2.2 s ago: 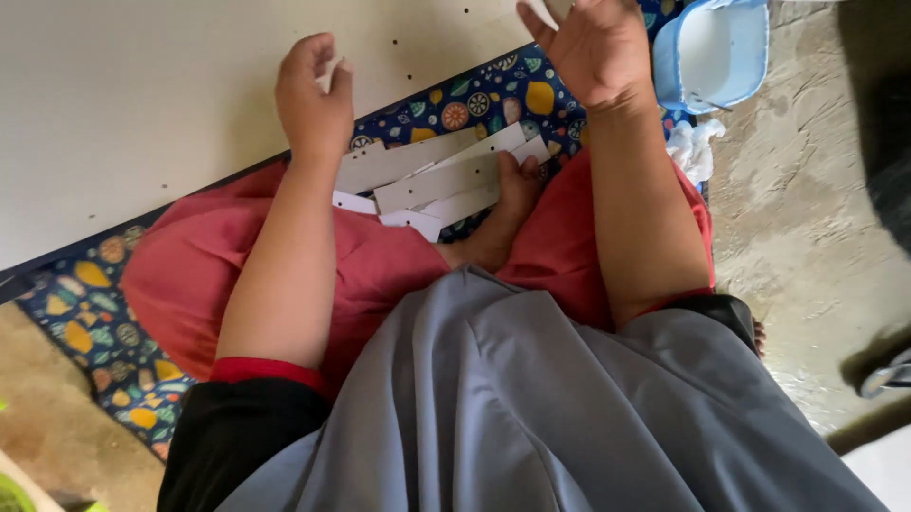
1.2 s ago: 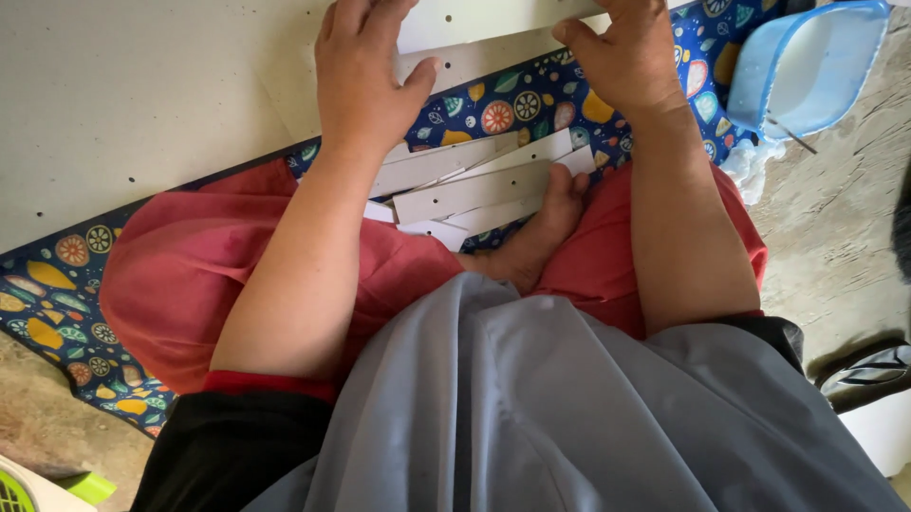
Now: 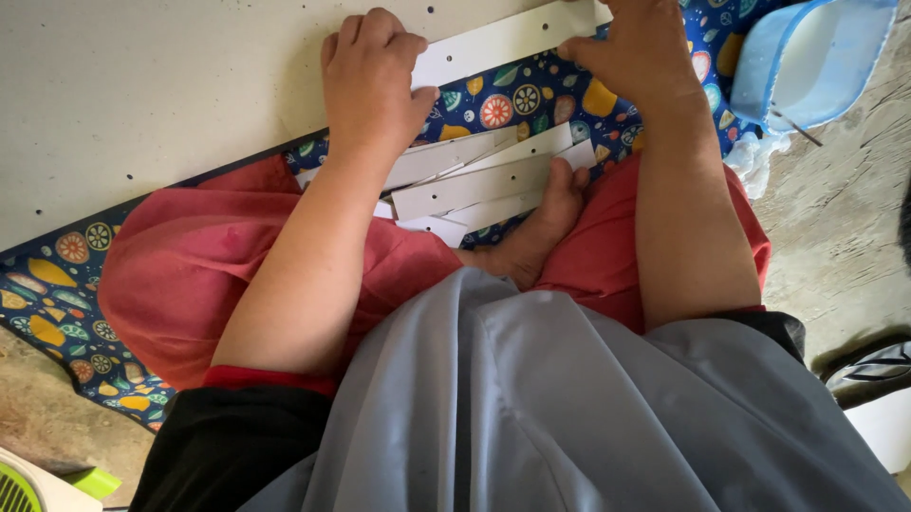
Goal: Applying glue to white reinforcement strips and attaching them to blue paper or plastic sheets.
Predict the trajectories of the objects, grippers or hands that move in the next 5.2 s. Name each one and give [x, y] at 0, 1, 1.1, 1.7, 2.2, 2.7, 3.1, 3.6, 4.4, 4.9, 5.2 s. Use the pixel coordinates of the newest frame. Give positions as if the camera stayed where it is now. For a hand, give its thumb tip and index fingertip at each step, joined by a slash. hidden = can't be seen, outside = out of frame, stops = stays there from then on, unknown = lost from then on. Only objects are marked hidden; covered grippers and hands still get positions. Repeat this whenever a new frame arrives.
right hand: [569, 51]/outside [561, 55]/[567, 9] [561, 53]/[568, 8] [561, 50]/[572, 2] [558, 50]/[564, 5] [558, 49]/outside [559, 48]/[561, 7] [556, 49]/[554, 12] [557, 47]/[553, 9] stops

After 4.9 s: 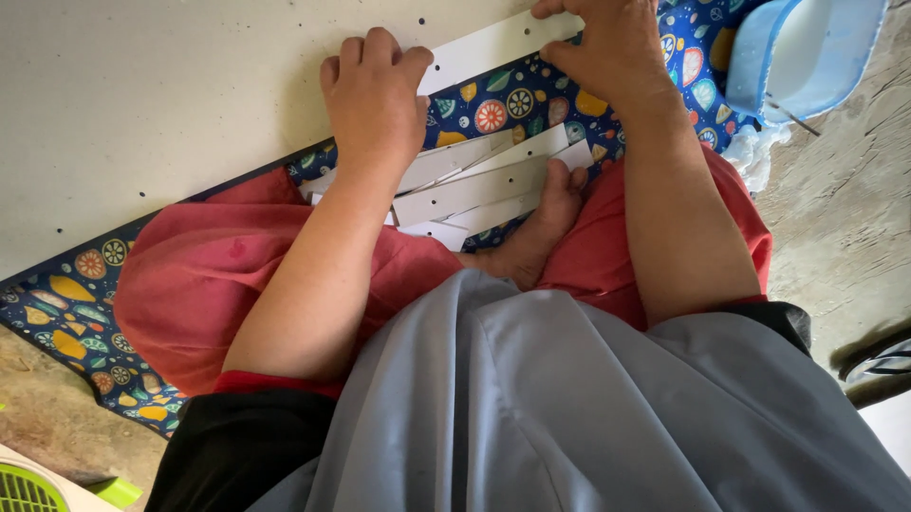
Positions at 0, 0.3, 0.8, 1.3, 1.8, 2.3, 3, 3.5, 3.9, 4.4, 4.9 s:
left hand: [407, 91]/[425, 58] [409, 91]/[426, 59] [409, 87]/[427, 57] [411, 87]/[428, 55] [422, 79]/[425, 47] [435, 84]/[450, 40] [435, 98]/[446, 44] [495, 157]/[494, 81] [495, 162]/[497, 88] stops
right hand: [550, 52]/[544, 13] [550, 52]/[543, 12] [552, 51]/[546, 11] [552, 48]/[547, 8] [551, 45]/[547, 4] [543, 40]/[543, 3] [505, 32]/outside [532, 15]/outside outside outside outside

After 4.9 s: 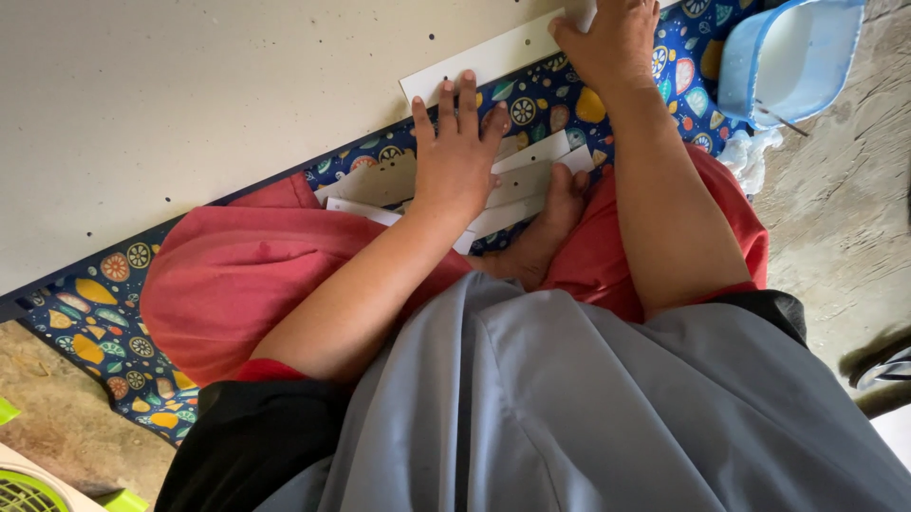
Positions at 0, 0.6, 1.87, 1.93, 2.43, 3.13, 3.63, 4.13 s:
white two-hole reinforcement strip: [501, 188] [501, 188] [501, 188] [501, 188] [501, 188] [472, 179] [506, 181] [513, 185]
left hand: [494, 176]/[497, 103] [493, 170]/[499, 103] [492, 157]/[497, 88] [492, 155]/[494, 89] [487, 151]/[490, 94] [490, 176]/[487, 174] [500, 209]/[490, 173] [519, 206]/[514, 171]

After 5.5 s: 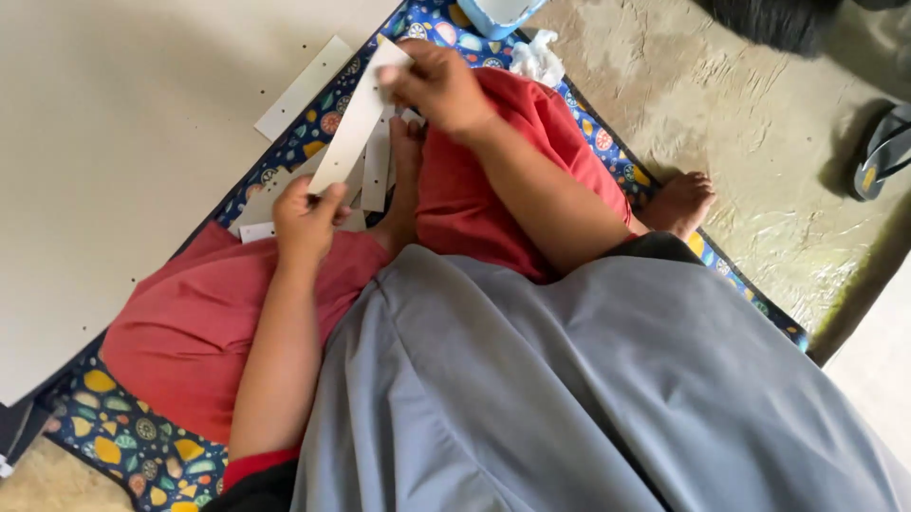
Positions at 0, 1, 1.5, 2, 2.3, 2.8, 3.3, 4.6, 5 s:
white two-hole reinforcement strip: [357, 121] [359, 137] [355, 141] [350, 137] [326, 154] [292, 158] [289, 157] [314, 162] [319, 167]
thin glue applicator stick: hidden [520, 32] [522, 29] [375, 140] [369, 101] [337, 129] [337, 130] [354, 130] [355, 128]
left hand: [340, 190]/[333, 180] [341, 198]/[335, 185] [333, 193]/[327, 176] [313, 203]/[305, 174] [290, 220]/[280, 188] [260, 231]/[243, 201] [259, 232]/[243, 203] [279, 231]/[270, 202] [282, 233]/[274, 203]
right hand: [388, 76]/[383, 58] [533, 27]/[534, 23] [547, 12]/[540, 15] [420, 118]/[408, 108] [412, 90]/[407, 75] [375, 120]/[371, 110] [369, 127]/[367, 114] [390, 121]/[386, 107] [393, 122]/[387, 109]

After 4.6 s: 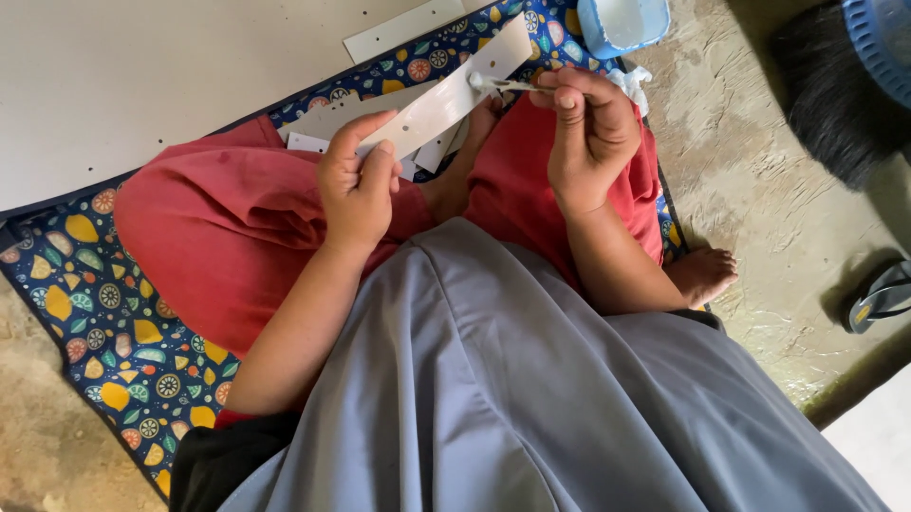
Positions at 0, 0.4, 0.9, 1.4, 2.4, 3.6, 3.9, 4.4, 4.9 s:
white two-hole reinforcement strip: [447, 98] [448, 106] [442, 102] [454, 110] [454, 86] [123, 141] [85, 116] [68, 216] [79, 220]
thin glue applicator stick: [518, 85] [519, 83] [507, 101] [487, 113] [468, 130] hidden hidden hidden hidden
left hand: [385, 150]/[392, 118] [386, 153]/[395, 121] [387, 152]/[393, 122] [395, 157]/[402, 126] [381, 151]/[378, 118] [192, 251]/[161, 168] [140, 243]/[153, 175] [95, 277]/[102, 232] [49, 298]/outside
right hand: [564, 92]/[565, 77] [565, 94]/[565, 79] [547, 106]/[548, 92] [529, 116]/[527, 102] [520, 121]/[521, 117] [207, 261]/[177, 233] [156, 247]/[132, 195] [137, 199]/[61, 182] [136, 193]/[57, 183]

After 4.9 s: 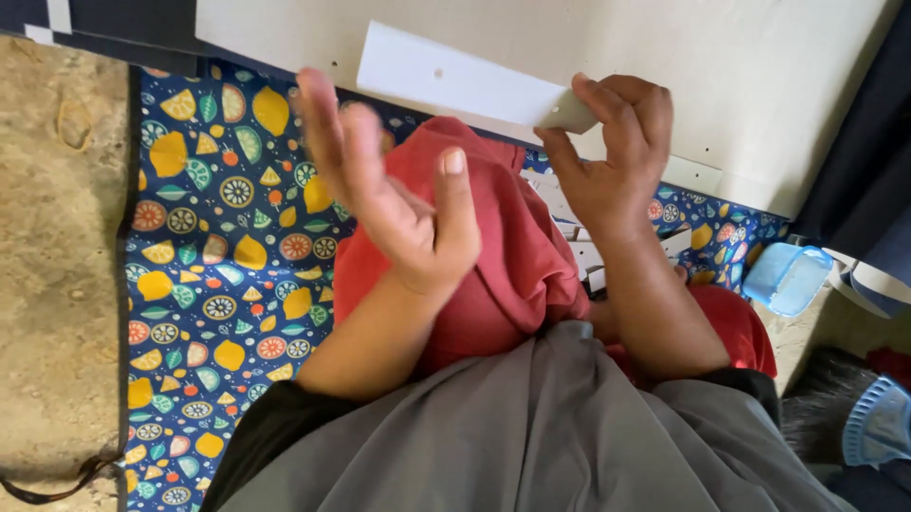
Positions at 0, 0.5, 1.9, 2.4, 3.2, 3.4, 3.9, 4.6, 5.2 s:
white two-hole reinforcement strip: [481, 85] [467, 90] [404, 88] [403, 75] [403, 94] [407, 52] [430, 46] [404, 89] [403, 87]
left hand: [454, 146]/[382, 98] [404, 109]/[380, 40] [334, 81]/[331, 40] [328, 70]/[327, 8] [353, 83]/[344, 56] [343, 67]/[316, 13] [313, 73]/[304, 11] [337, 70]/[306, 7] [332, 75]/[315, 10]
right hand: [544, 123]/[577, 81] [528, 124]/[547, 76] [456, 129]/[459, 85] [454, 120]/[464, 79] [458, 129]/[459, 92] [461, 111]/[475, 73] [469, 104]/[483, 65] [453, 126]/[459, 87] [453, 129]/[457, 88]

